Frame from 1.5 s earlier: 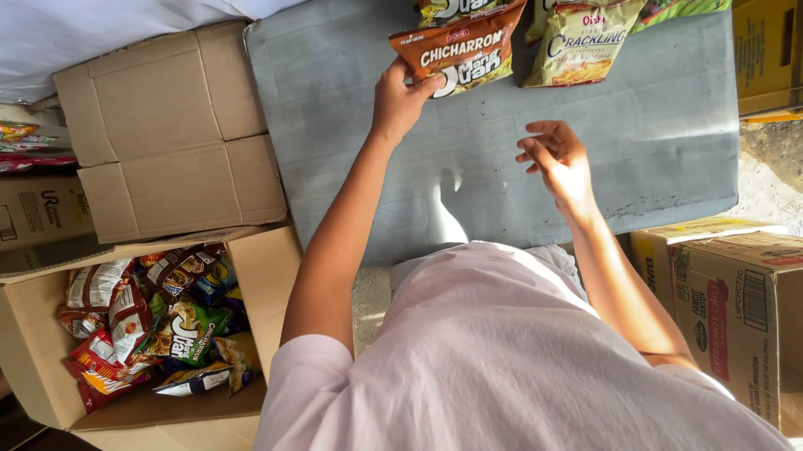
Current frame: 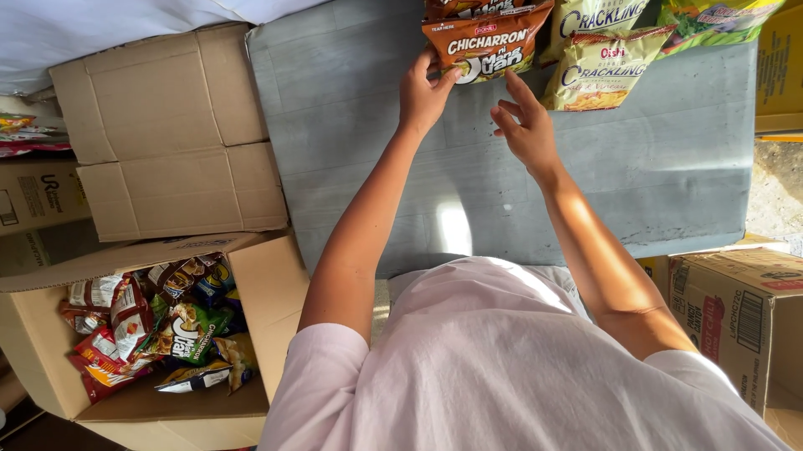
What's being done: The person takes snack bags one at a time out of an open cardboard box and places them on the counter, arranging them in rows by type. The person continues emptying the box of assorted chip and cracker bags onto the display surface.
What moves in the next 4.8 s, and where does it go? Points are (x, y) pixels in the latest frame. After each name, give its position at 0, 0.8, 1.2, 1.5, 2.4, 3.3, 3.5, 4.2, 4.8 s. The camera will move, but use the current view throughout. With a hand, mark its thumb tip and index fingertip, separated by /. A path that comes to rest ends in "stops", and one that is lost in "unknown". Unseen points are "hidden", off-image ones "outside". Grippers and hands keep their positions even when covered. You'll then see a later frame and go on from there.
orange-brown Mang Juan Chicharron bag: (487, 46) (488, 37) (494, 64) stops
blue and yellow Piattos cheese bag: (194, 377) (194, 377) (194, 377) (194, 377) (194, 377) (194, 377) (194, 377) (191, 393) (188, 410)
left hand: (460, 69)/(446, 49) (456, 70)/(432, 43) (429, 128)/(409, 102) (387, 206)/(372, 190) (286, 340)/(275, 332) (240, 398)/(233, 397) (221, 397)/(213, 397) (234, 348)/(236, 352) (211, 404)/(176, 431)
right hand: (493, 109)/(510, 70) (491, 107)/(509, 67) (483, 138)/(486, 113) (442, 182)/(442, 166) (343, 294)/(343, 288) (318, 333)/(321, 326) (314, 333)/(317, 327) (308, 333)/(312, 328) (303, 337)/(306, 331)

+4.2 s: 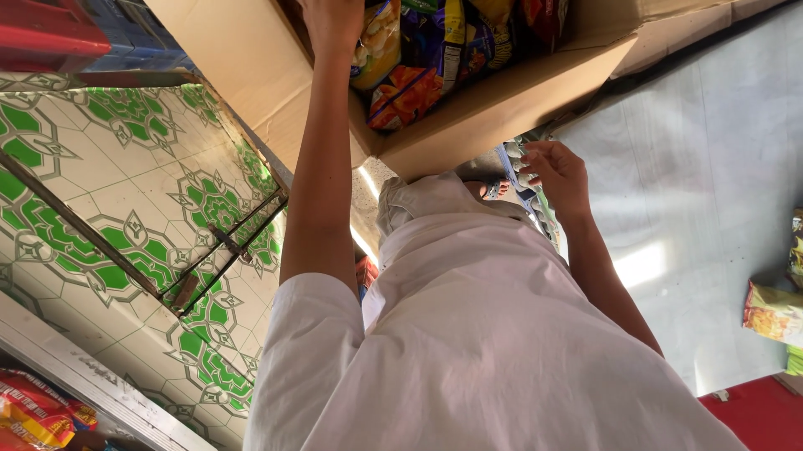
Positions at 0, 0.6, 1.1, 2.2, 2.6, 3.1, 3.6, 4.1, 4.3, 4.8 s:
blue and yellow Piattos cheese bag: outside outside outside (693, 239) (721, 287) (749, 328) (754, 326) outside outside outside
left hand: outside outside outside (653, 216)/(685, 189) (711, 250)/(728, 213) (713, 318)/(727, 280) (716, 312)/(722, 280) outside outside outside
right hand: (533, 153)/(528, 148) (530, 150)/(524, 144) (542, 151)/(536, 143) (678, 273)/(676, 244) (688, 305)/(706, 286) (712, 336)/(754, 317) (730, 338)/(763, 317) (742, 326)/(797, 318) (741, 324)/(786, 309) (706, 323)/(718, 300)

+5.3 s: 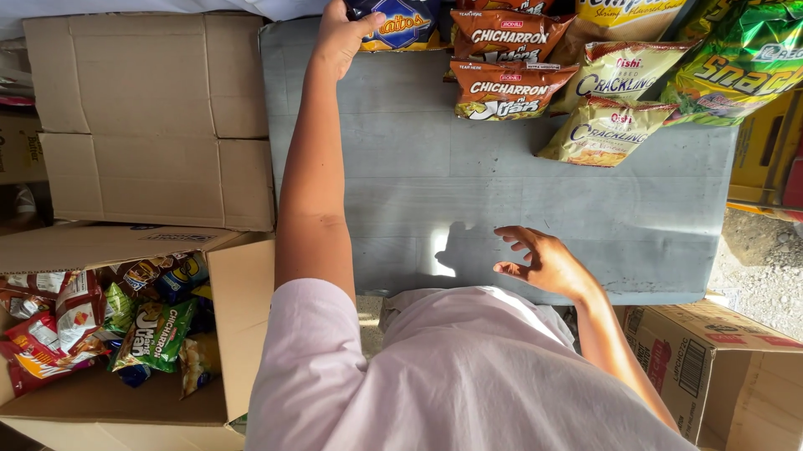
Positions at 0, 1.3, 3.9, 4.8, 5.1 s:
red Piattos bag: (35, 283) (35, 283) (124, 312) (260, 270) (304, 257)
left hand: (383, 17)/(373, 3) (327, 235)/(315, 225) (49, 349)/(59, 359) (160, 294)/(170, 291) (206, 266)/(218, 264)
right hand: (493, 271)/(496, 233) (430, 291)/(423, 259) (264, 348)/(264, 325) (251, 330)/(252, 283) (296, 309)/(300, 279)

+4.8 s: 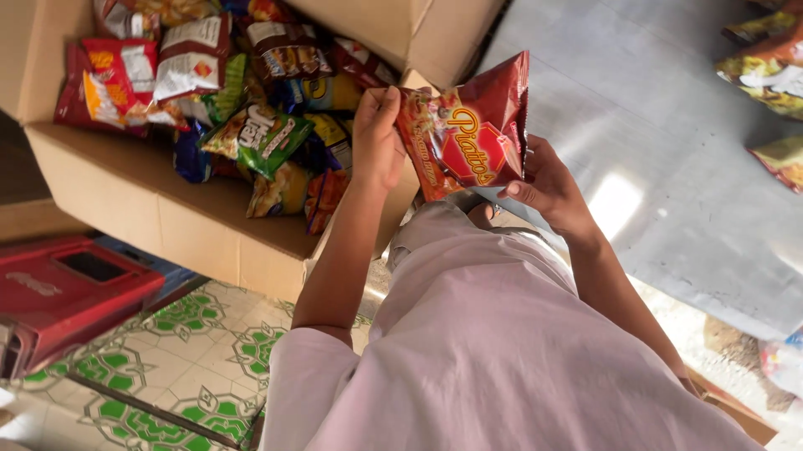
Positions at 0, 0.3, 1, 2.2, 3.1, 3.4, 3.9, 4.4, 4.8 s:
red Piattos bag: (467, 133) (540, 146) (655, 195) (672, 183) outside outside outside (717, 15) (717, 15)
left hand: (390, 92)/(395, 96) (471, 90)/(476, 96) (634, 175)/(630, 116) (655, 174)/(661, 157) outside outside outside outside (606, 61)/(598, 47)
right hand: (508, 185)/(510, 138) (557, 189)/(561, 162) (650, 235)/(664, 207) (701, 226)/(740, 185) (714, 205)/(722, 188) (709, 200)/(713, 186) (704, 200)/(708, 186) (703, 201)/(708, 187) (697, 200)/(702, 183)

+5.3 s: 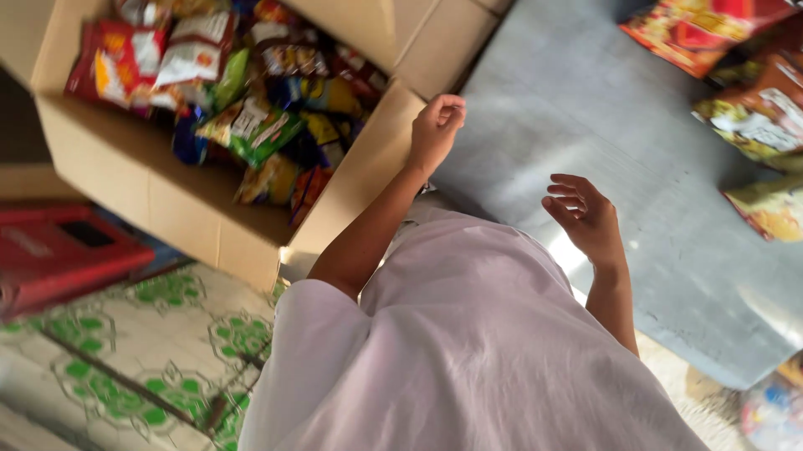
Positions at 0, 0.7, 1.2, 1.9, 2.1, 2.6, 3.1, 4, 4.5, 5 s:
green Mang Juan Chicharron bag: (251, 129) (251, 129) (251, 129) (287, 134) (311, 138) (323, 145) (299, 156) (323, 139) (329, 141) (258, 102)
left hand: (463, 109)/(462, 105) (332, 157)/(329, 150) (253, 181)/(245, 176) (283, 146)/(272, 126) (304, 152)/(310, 150) (348, 163)/(341, 172) (350, 149)/(337, 142) (316, 138)/(288, 127) (313, 134)/(308, 134) (215, 138)/(224, 125)
right hand: (545, 201)/(554, 180) (441, 221)/(445, 199) (408, 228)/(411, 205) (402, 227)/(406, 205) (401, 226)/(406, 204) (406, 222)/(410, 199) (414, 224)/(421, 202) (411, 220)/(418, 199) (421, 225)/(429, 205) (440, 230)/(449, 211)

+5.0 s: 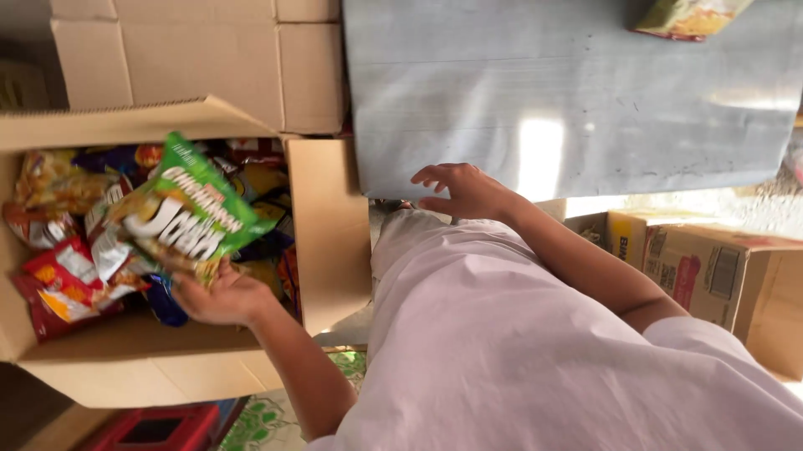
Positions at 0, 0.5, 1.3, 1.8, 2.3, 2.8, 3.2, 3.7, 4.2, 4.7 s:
green Mang Juan Chicharron bag: (188, 215) (403, 71) (647, 32) (632, 19) outside outside outside outside stops
left hand: (174, 272)/(175, 256) (381, 135)/(378, 116) (602, 85)/(583, 67) (643, 18)/outside outside outside outside (552, 23)/outside (417, 104)/(380, 81) (271, 195)/(244, 192)
right hand: (421, 204)/(416, 183) (502, 166)/(483, 129) (699, 39)/(695, 18) (679, 22)/outside outside outside outside (646, 9)/outside (526, 58)/(539, 21) (406, 99)/(397, 88)

